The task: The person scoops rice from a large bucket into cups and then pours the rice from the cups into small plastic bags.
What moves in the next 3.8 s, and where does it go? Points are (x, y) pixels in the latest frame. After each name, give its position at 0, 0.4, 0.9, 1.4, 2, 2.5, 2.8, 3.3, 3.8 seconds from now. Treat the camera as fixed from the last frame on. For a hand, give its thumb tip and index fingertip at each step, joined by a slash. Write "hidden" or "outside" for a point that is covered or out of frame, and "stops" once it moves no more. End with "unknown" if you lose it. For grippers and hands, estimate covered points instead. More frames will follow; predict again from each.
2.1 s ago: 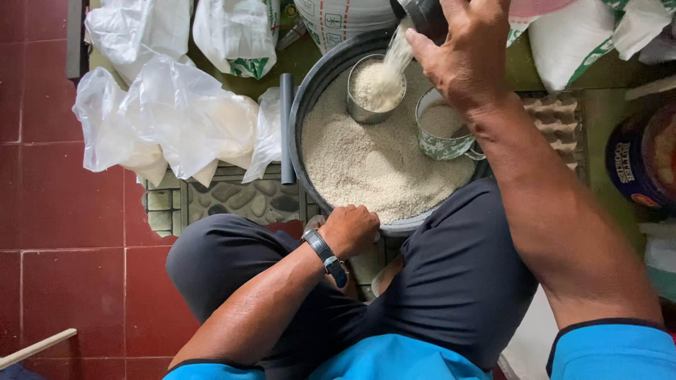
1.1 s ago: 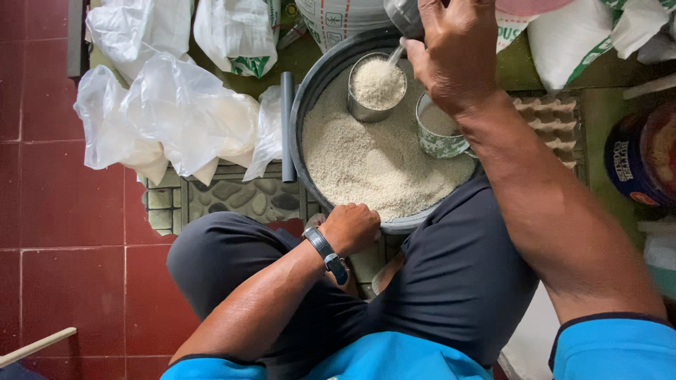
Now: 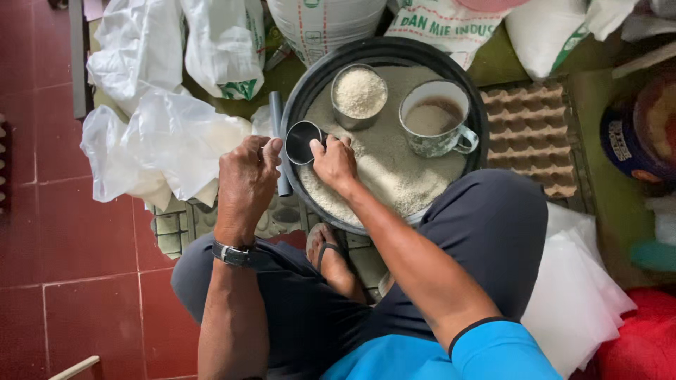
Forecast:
small dark metal cup: (304, 142) (337, 147) stops
green patterned enamel mug: (434, 119) (434, 119) (434, 119) (434, 119) (434, 119) (434, 119) (434, 119) (433, 147) (428, 155)
clear plastic bag: hidden hidden (574, 305) (574, 305) (572, 300) (586, 290) (586, 307) (585, 299) (594, 296)
left hand: (277, 138)/(275, 147) (278, 144)/(282, 157) (316, 160)/(306, 176) (321, 162)/(321, 180) (312, 165)/(306, 187) (325, 165)/(318, 172) (394, 159)/(408, 140) (414, 176)/(421, 172) (400, 188)/(409, 180)
right hand: (308, 141)/(320, 145) (407, 191)/(418, 169) (529, 246)/(525, 255) (525, 309)/(536, 305) (530, 320)/(540, 310) (585, 291)/(581, 297) (554, 277)/(553, 287) (548, 294)/(543, 306) (627, 304)/(630, 315)

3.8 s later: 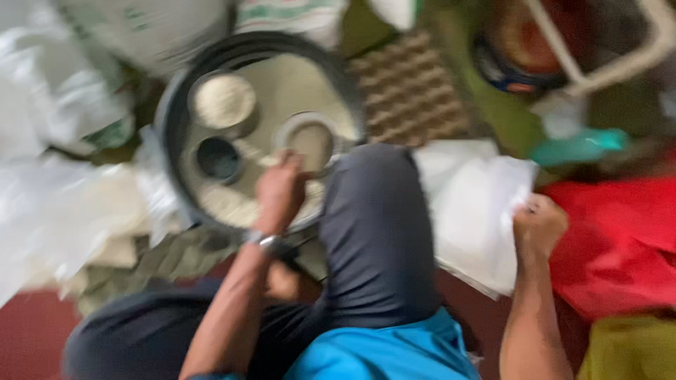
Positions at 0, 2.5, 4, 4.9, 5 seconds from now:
green patterned enamel mug: (307, 144) (260, 189) stops
clear plastic bag: (494, 216) (495, 84) (381, 139) (348, 187) (356, 196)
left hand: (296, 183)/(303, 172) (476, 169)/(488, 101) (285, 89)/(286, 76) (237, 139)/(283, 118) (261, 156)/(306, 152)
right hand: (526, 212)/(531, 221) (530, 142)/(515, 162) (398, 168)/(390, 172) (428, 163)/(413, 168) (461, 127)/(415, 127)

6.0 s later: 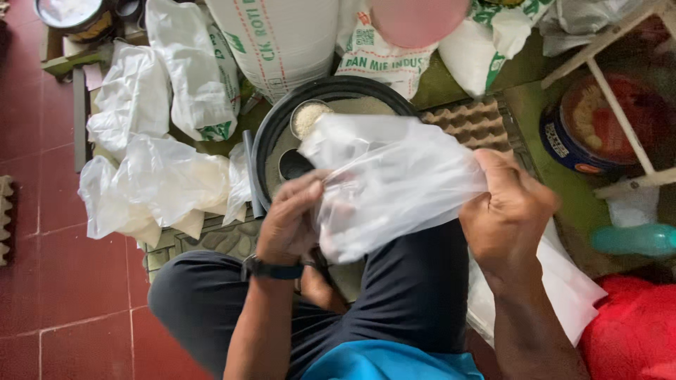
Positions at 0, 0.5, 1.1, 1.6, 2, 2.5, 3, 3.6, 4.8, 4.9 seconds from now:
large steel measuring cup: (309, 118) (309, 118) (309, 118) (309, 118) (309, 118) (309, 118) (309, 118) (309, 118) (318, 101) (325, 100)
clear plastic bag: (391, 182) (362, 179) (353, 135) (346, 131) (345, 116) (310, 29) (302, 43) (313, 61) (306, 34) (310, 29)
left hand: (318, 192)/(336, 172) (357, 247)/(310, 172) (272, 196)/(288, 145) (279, 184)/(285, 154) (281, 172)/(274, 157) (258, 84)/(269, 91) (264, 91)/(268, 84) (288, 120)/(289, 126) (289, 72)/(301, 89) (291, 67)/(308, 84)
right hand: (476, 194)/(470, 150) (447, 194)/(428, 155) (423, 175)/(425, 155) (413, 176)/(409, 147) (430, 140)/(429, 123) (409, 70)/(406, 23) (347, 81)/(346, 64) (344, 111)/(349, 121) (324, 106)/(332, 72) (328, 105)/(338, 66)

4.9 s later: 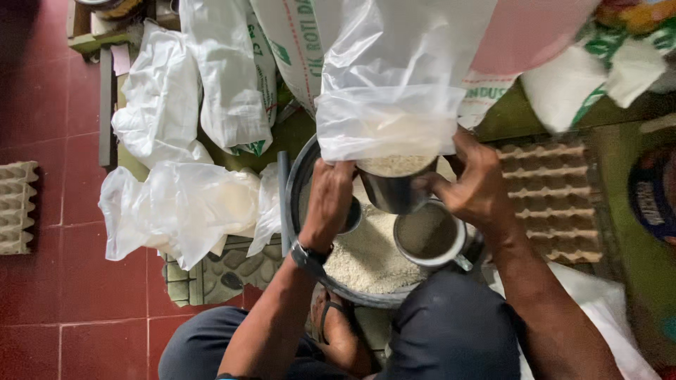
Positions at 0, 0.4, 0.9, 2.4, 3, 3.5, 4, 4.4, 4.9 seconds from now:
large steel measuring cup: (396, 175) (437, 227) (456, 224) (426, 169) (415, 154) (428, 127) (429, 97) (430, 93) (441, 94)
clear plastic bag: (393, 84) (392, 118) (395, 143) (365, 154) (361, 145) (351, 143) (359, 138) (361, 138) (366, 141)
left hand: (361, 137)/(377, 153) (375, 179)/(410, 203) (390, 191)/(420, 216) (404, 189)/(405, 193) (402, 175)/(405, 178) (382, 180)/(393, 186) (379, 176)/(398, 173) (377, 177)/(393, 176) (382, 180)/(399, 179)
right hand: (399, 182)/(420, 134) (457, 194)/(462, 135) (477, 188)/(462, 142) (414, 132)/(412, 118) (392, 159)/(439, 135) (423, 114)/(458, 112) (421, 98)/(490, 46) (418, 101)/(487, 52) (420, 104)/(497, 51)

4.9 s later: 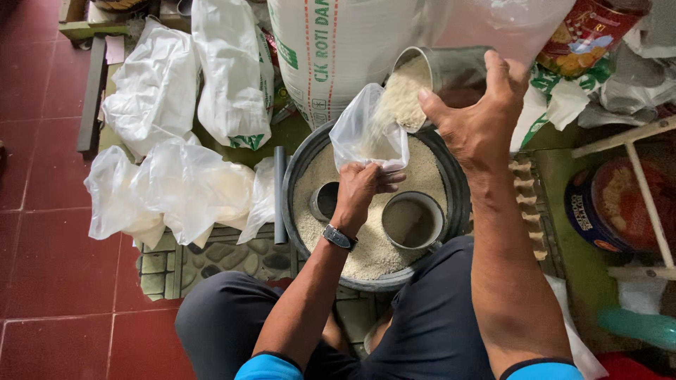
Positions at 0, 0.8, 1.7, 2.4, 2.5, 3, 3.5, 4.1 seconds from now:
large steel measuring cup: (439, 87) (446, 75) (454, 63) stops
right hand: (422, 94)/(481, 57) (420, 89)/(485, 48) (419, 88)/(485, 44) (418, 93)/(485, 46) (415, 93)/(481, 45) stops

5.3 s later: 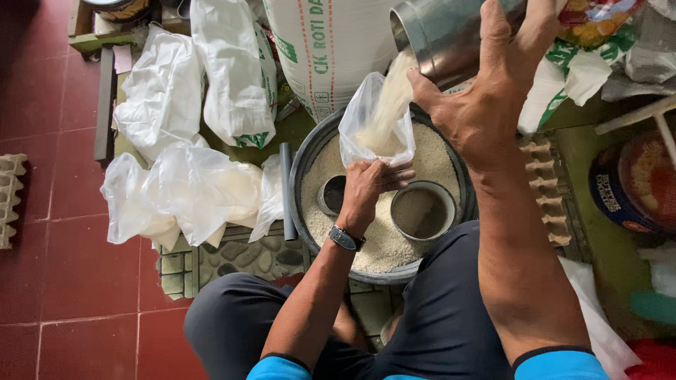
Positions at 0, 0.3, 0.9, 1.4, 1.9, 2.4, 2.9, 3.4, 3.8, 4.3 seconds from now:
large steel measuring cup: (452, 34) (446, 35) (442, 37) (427, 42) (418, 48) (486, 46) (502, 54) (505, 51) (501, 51) (496, 58)
clear plastic bag: (376, 123) (376, 124) (376, 124) (375, 125) (373, 129) (371, 131) (383, 126) (396, 132) (375, 123) (367, 118)
left hand: (387, 158)/(400, 167) (385, 159)/(397, 169) (384, 159)/(399, 164) (385, 160)/(396, 169) (385, 161)/(399, 166) (366, 159)/(377, 171) (364, 135)/(367, 155) (372, 114)/(374, 128) (350, 80)/(356, 92) (338, 82)/(344, 82)
right hand: (403, 64)/outside (399, 67)/outside (398, 75)/outside (388, 82)/(449, 7) (384, 91)/(431, 21) (447, 63)/outside (463, 67)/outside (471, 64)/(571, 3) (470, 58)/(545, 23) (471, 67)/(523, 46)

